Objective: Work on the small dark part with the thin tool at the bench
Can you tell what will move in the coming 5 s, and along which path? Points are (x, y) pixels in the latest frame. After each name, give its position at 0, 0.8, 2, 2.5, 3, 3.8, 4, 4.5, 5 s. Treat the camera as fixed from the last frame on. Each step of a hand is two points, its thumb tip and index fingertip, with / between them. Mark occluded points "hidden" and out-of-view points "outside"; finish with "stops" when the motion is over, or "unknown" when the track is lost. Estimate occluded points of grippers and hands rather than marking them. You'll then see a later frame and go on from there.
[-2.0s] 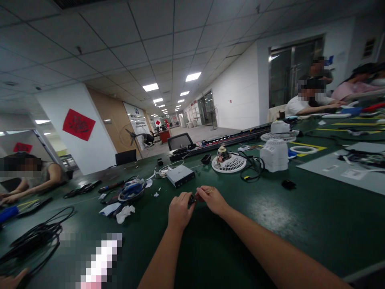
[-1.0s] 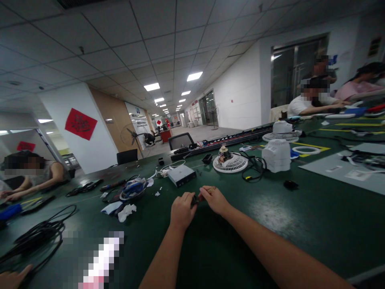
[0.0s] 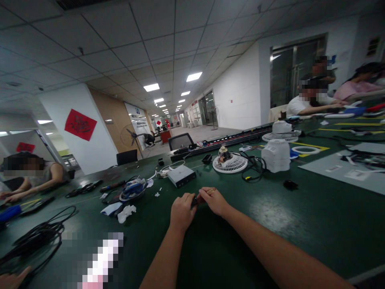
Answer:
small dark cylindrical part: (194, 201) (195, 201) (188, 203) (194, 202) (194, 200) (197, 198) (202, 196) stops
thin red-handled screwdriver: (200, 197) (201, 196) (200, 196) (206, 192) (208, 190) (205, 194) hidden hidden hidden
left hand: (194, 205)/(195, 196) (194, 206)/(196, 196) (188, 203)/(188, 194) (195, 205)/(197, 193) (196, 202)/(196, 187) (189, 197)/(182, 185) (165, 202)/(152, 197) (149, 208)/(129, 208) (184, 207)/(181, 187)
right hand: (199, 190)/(198, 199) (199, 191)/(199, 201) (201, 206)/(200, 206) (198, 201)/(205, 197) (197, 198)/(207, 195) (197, 196)/(206, 193) (200, 193)/(209, 191) stops

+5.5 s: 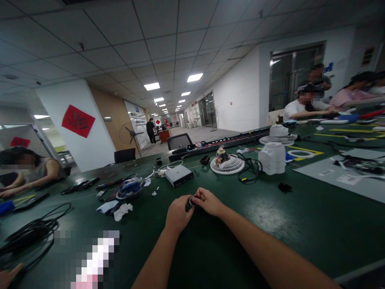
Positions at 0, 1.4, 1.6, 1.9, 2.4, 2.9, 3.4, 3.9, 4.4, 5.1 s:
thin red-handled screwdriver: (199, 196) (197, 195) (197, 197) (197, 197) (197, 195) (198, 198) (197, 197) (197, 199) (196, 199) (193, 201)
left hand: (191, 206)/(193, 196) (189, 206)/(190, 196) (189, 206)/(189, 196) (189, 207)/(190, 197) (188, 206)/(189, 195) (189, 206)/(190, 196) (189, 206)/(190, 196) (189, 207)/(190, 197) (188, 208)/(190, 197) (181, 207)/(184, 195)
right hand: (190, 200)/(199, 198) (195, 186)/(195, 197) (194, 187)/(195, 199) (194, 188)/(195, 199) (194, 187)/(194, 197) (194, 188)/(195, 199) (194, 188)/(195, 199) (193, 189)/(195, 199) (192, 191)/(193, 200) (191, 215)/(192, 208)

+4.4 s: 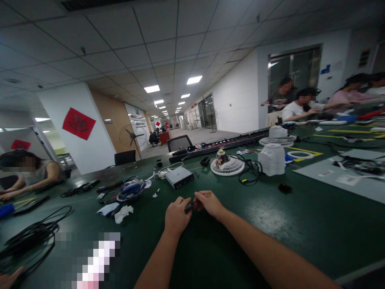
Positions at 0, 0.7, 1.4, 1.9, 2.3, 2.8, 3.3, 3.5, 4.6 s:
thin red-handled screwdriver: (197, 201) (194, 203) (199, 197) (202, 196) (202, 195) (203, 195) (199, 194) (197, 197) (199, 199)
right hand: (193, 192)/(195, 202) (192, 217)/(193, 210) (194, 209)/(198, 205) (195, 201)/(201, 200) (194, 203)/(201, 200) (195, 205)/(200, 200) (198, 187)/(193, 195) (196, 187)/(193, 198) (195, 190)/(195, 201)

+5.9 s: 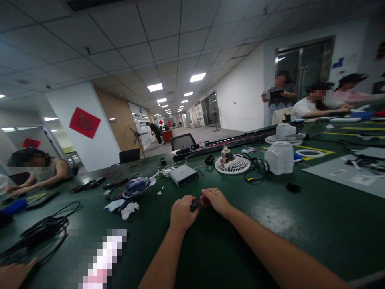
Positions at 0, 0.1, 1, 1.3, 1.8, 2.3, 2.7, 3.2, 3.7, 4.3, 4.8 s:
thin red-handled screwdriver: (203, 197) (204, 197) (209, 188) (207, 194) (206, 197) (207, 197) (207, 193) (205, 193) (205, 192) (204, 194) (204, 195)
right hand: (200, 189)/(200, 199) (200, 189)/(201, 199) (206, 183)/(204, 191) (203, 200)/(203, 198) (201, 204)/(202, 202) (199, 201)/(204, 200) (200, 201)/(204, 197) (199, 202)/(201, 199) (209, 180)/(201, 194) (202, 185)/(201, 195) (202, 186)/(202, 197)

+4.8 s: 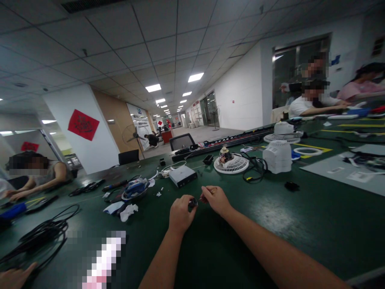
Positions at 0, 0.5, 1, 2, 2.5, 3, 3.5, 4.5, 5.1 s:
right hand: (200, 187)/(201, 197) (199, 188)/(200, 196) (198, 186)/(199, 196) (197, 189)/(197, 199) (197, 189)/(198, 198) (198, 189)/(196, 198) (195, 202)/(199, 200) (197, 209)/(200, 207) (203, 184)/(197, 196)

